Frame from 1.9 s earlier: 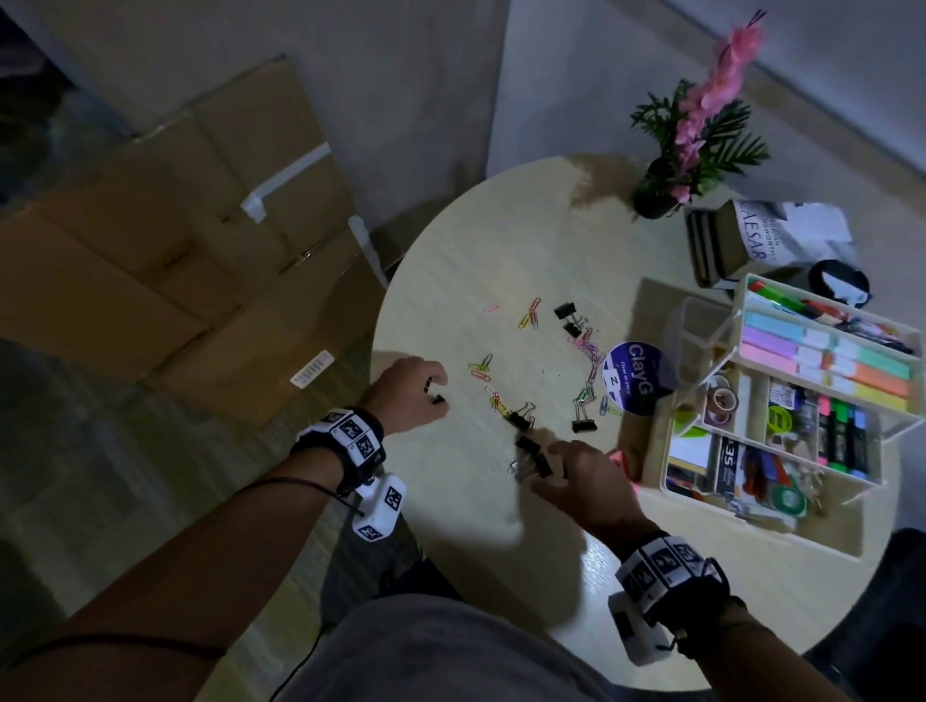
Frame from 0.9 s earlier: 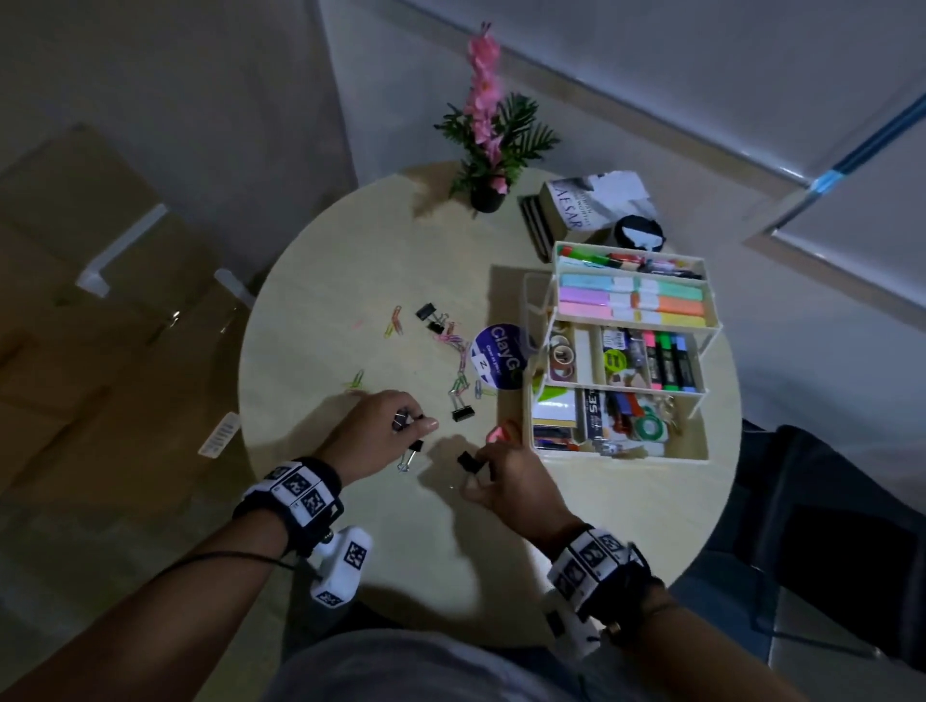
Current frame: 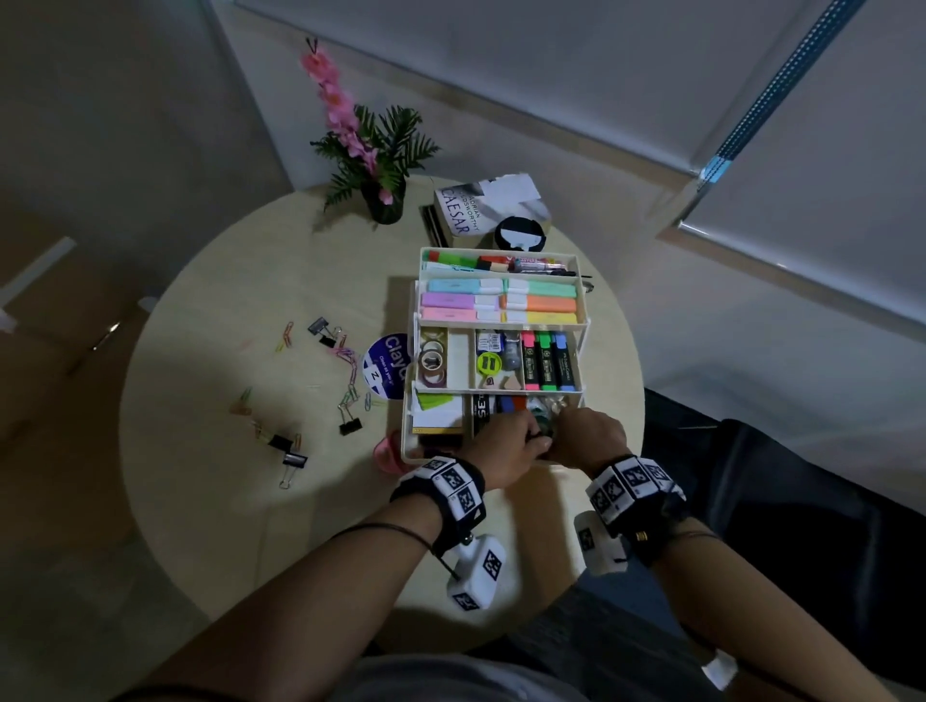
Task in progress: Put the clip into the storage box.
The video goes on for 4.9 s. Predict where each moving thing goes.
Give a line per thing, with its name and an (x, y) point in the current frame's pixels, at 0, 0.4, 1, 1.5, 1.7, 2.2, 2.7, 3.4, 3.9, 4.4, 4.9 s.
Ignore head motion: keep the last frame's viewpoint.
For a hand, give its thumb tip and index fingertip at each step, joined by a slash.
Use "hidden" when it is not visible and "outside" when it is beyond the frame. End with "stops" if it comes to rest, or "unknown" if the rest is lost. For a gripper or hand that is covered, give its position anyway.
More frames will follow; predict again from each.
black binder clip: (281, 443) (281, 443) (281, 443) (281, 443) (281, 443) (281, 443) (281, 443) (281, 443) (286, 444) (317, 413) (491, 435)
black binder clip: (350, 426) (350, 426) (350, 426) (350, 426) (354, 434) (352, 447) (336, 401) hidden hidden hidden hidden
black binder clip: (317, 326) (317, 326) (317, 326) (317, 326) (317, 326) (300, 335) (281, 344) hidden hidden hidden hidden
black binder clip: (327, 340) (327, 340) (327, 340) (327, 340) (327, 340) (327, 340) (327, 340) (332, 343) (319, 366) (456, 428) hidden
left hand: (547, 436)/(535, 435) (542, 446)/(551, 438) (436, 416)/(452, 416) (243, 380)/(257, 371) (260, 356)/(272, 341) (289, 329)/(322, 325) (282, 353)/(282, 340) (194, 422)/(189, 442) (269, 445)/(275, 437) (304, 418)/(305, 411) (498, 438)/(483, 442)
right hand: (539, 444)/(566, 421) (555, 448)/(561, 437) (501, 443)/(510, 427) (355, 439)/(347, 410) (357, 440)/(348, 415) (348, 446)/(342, 426) (325, 403)/(330, 396) (319, 349)/(325, 348) (291, 372)/(301, 372) (430, 433)/(433, 434) (533, 438)/(544, 431)

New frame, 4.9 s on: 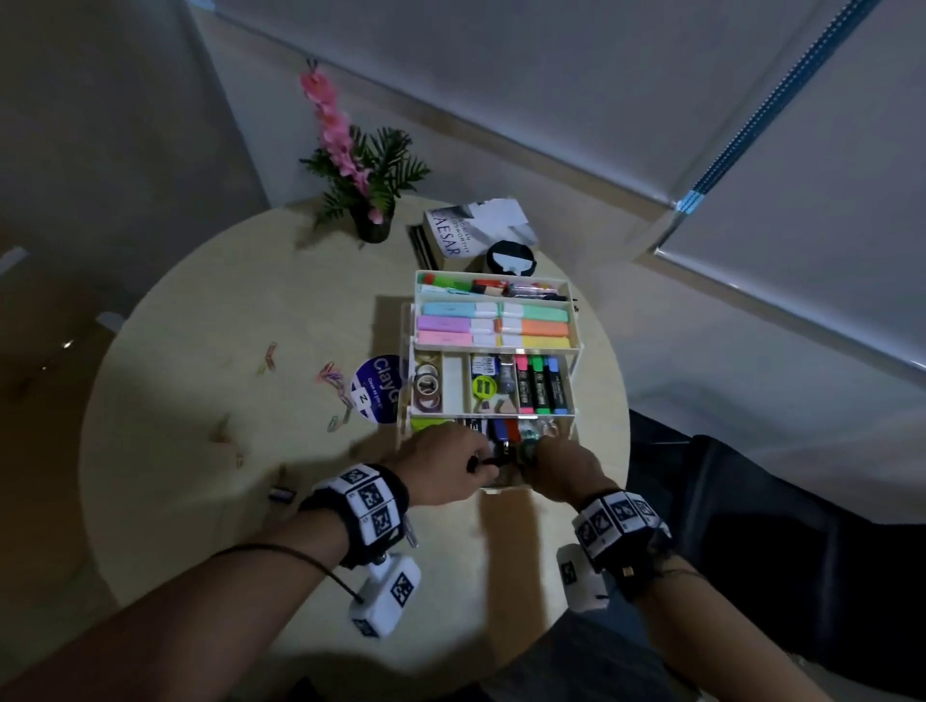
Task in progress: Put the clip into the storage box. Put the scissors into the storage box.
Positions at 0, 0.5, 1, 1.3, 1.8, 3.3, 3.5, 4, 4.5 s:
black binder clip: (489, 462) (547, 469) (552, 471) hidden hidden hidden hidden hidden hidden
black binder clip: (281, 495) (281, 495) (281, 495) (281, 495) (281, 495) (363, 467) (361, 476) (398, 509) (436, 504)
bunch of pink, blue and green paper clips: (337, 386) (337, 386) (337, 386) (337, 386) (337, 386) (337, 386) (337, 386) (353, 443) hidden
left hand: (497, 465)/(481, 469) (548, 477)/(528, 477) (560, 492)/(562, 479) (498, 482)/(501, 476) (233, 495)/(252, 485) (262, 393)/(234, 347) (288, 366)/(269, 325) (340, 456)/(361, 407) (337, 496)/(358, 456)
right hand: (526, 461)/(535, 454) (569, 474)/(556, 468) (570, 488)/(555, 478) (510, 475)/(505, 472) (290, 515)/(273, 466) (341, 469)/(334, 472) (338, 479)/(332, 478) (377, 511)/(371, 513) (418, 505)/(411, 500)

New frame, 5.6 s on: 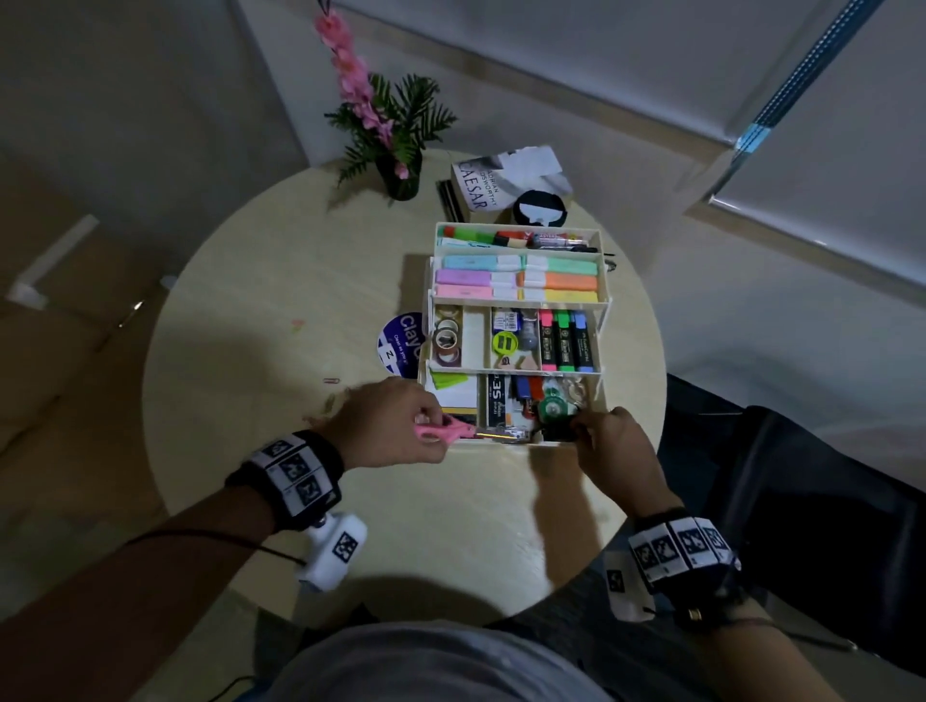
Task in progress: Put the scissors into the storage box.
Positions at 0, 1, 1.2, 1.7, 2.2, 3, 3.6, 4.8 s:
pink-handled scissors: (460, 431) (503, 414) (504, 404) (507, 404) (494, 406) (493, 398) (495, 403) (488, 405)
left hand: (442, 447)/(436, 431) (504, 439)/(497, 433) (505, 435)/(497, 426) (500, 427)/(492, 418) (475, 428)/(473, 418) (459, 410)/(467, 402) (486, 415)/(480, 413) (451, 402)/(464, 399)
right hand: (590, 438)/(578, 434) (503, 412)/(493, 424) (517, 413)/(513, 426) (528, 422)/(524, 429) (534, 402)/(532, 405) (542, 386)/(538, 390) (539, 404)/(538, 403) (525, 388)/(514, 407)

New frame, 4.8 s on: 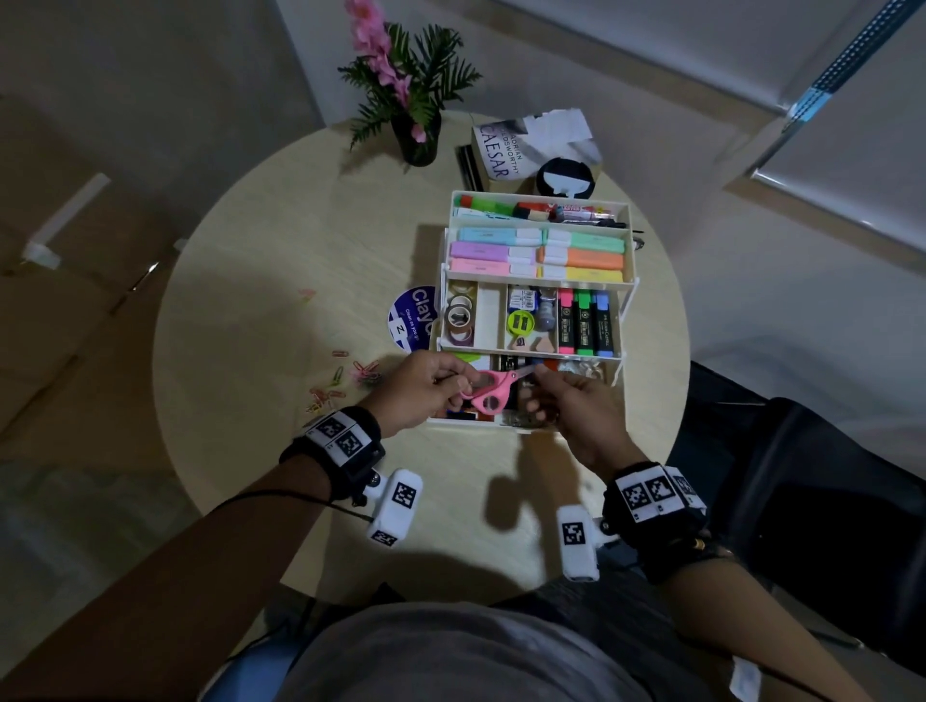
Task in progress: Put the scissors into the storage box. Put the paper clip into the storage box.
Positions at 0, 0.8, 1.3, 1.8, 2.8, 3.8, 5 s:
pink-handled scissors: (499, 386) (497, 371) (493, 361) (488, 365) (533, 249) stops
left hand: (461, 383)/(475, 380) (458, 383)/(463, 366) (471, 400)/(460, 382) (468, 416)/(448, 385) (434, 344)/(420, 341) (285, 421)/(291, 385) (333, 365)/(333, 370)
right hand: (539, 371)/(526, 390) (546, 369)/(538, 378) (553, 365)/(540, 368) (540, 369)/(528, 375) (599, 234)/(592, 251) (377, 397)/(372, 375) (351, 384)/(353, 381)

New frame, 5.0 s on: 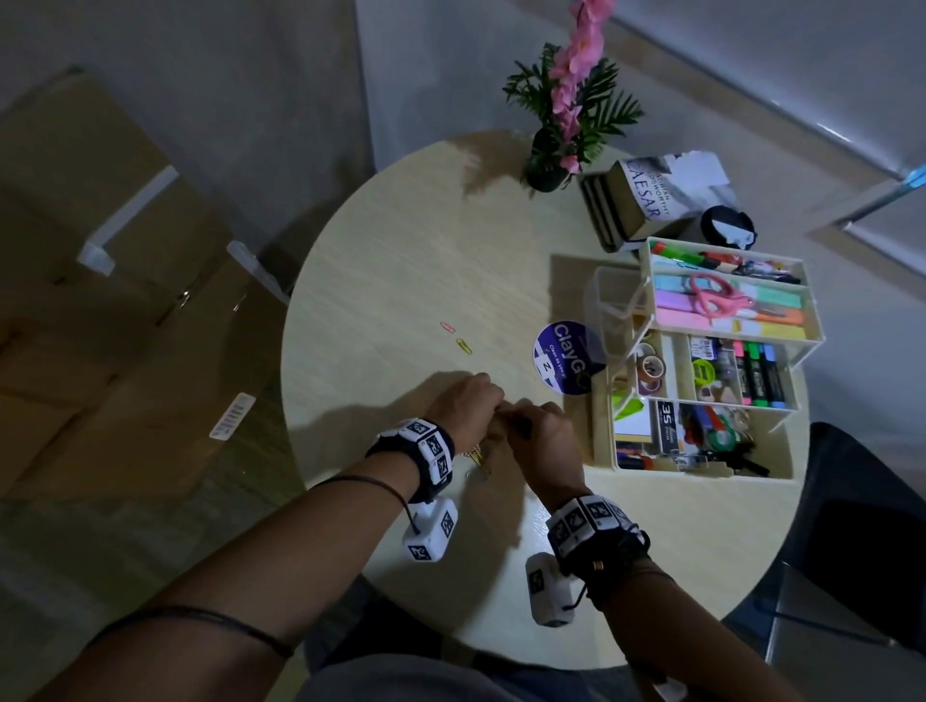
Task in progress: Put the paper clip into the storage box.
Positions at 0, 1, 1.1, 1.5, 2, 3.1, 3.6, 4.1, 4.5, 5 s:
bunch of pink, blue and green paper clips: (509, 414) (714, 374) (727, 369) (683, 368) hidden (673, 368) stops
bunch of yellow, red and green paper clips: (476, 453) (476, 453) (476, 453) (476, 453) (476, 453) (476, 453) (476, 453) (476, 453) (478, 447) (457, 457)
left hand: (490, 406)/(486, 410) (596, 395)/(599, 395) (614, 398)/(617, 398) (636, 408)/(639, 406) (700, 370)/(703, 373) (483, 446)/(490, 429) (459, 447)/(478, 437) (481, 370)/(470, 323) (484, 464)/(489, 404) (466, 490)/(465, 409)
right hand: (510, 426)/(510, 422) (718, 389)/(719, 384) (730, 386)/(728, 383) (687, 377)/(691, 380) (713, 401)/(716, 391) (663, 415)/(655, 397) (484, 460)/(473, 465) (557, 433)/(573, 394) (516, 414)/(556, 377) (489, 432)/(490, 404)

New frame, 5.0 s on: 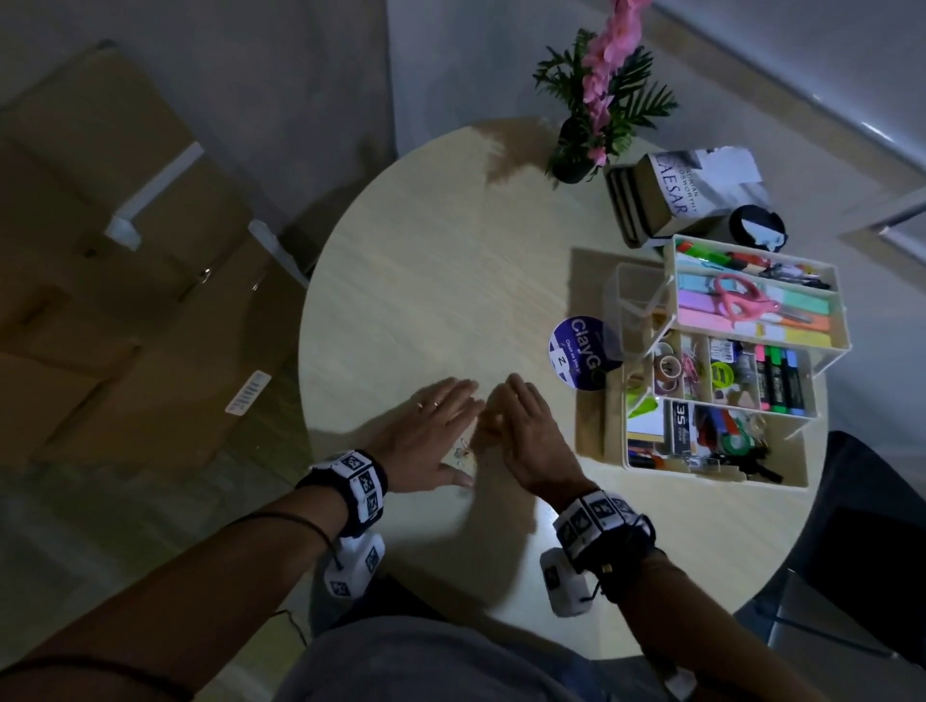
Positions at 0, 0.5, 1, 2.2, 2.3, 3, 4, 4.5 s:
bunch of yellow, red and green paper clips: (467, 446) (469, 434) (470, 422) hidden hidden (691, 386) stops
left hand: (475, 479)/(477, 399) (471, 433)/(483, 417) (467, 423)/(460, 424) (716, 363)/(712, 378) (710, 365)/(706, 374) (559, 408)/(560, 412) (476, 435)/(480, 440) (456, 432)/(455, 435)
right hand: (501, 423)/(503, 395) (485, 448)/(485, 418) (516, 434)/(502, 428) (750, 434)/(741, 430) (751, 435)/(743, 430) (657, 463)/(651, 471) (505, 456)/(493, 440) (534, 433)/(532, 430)

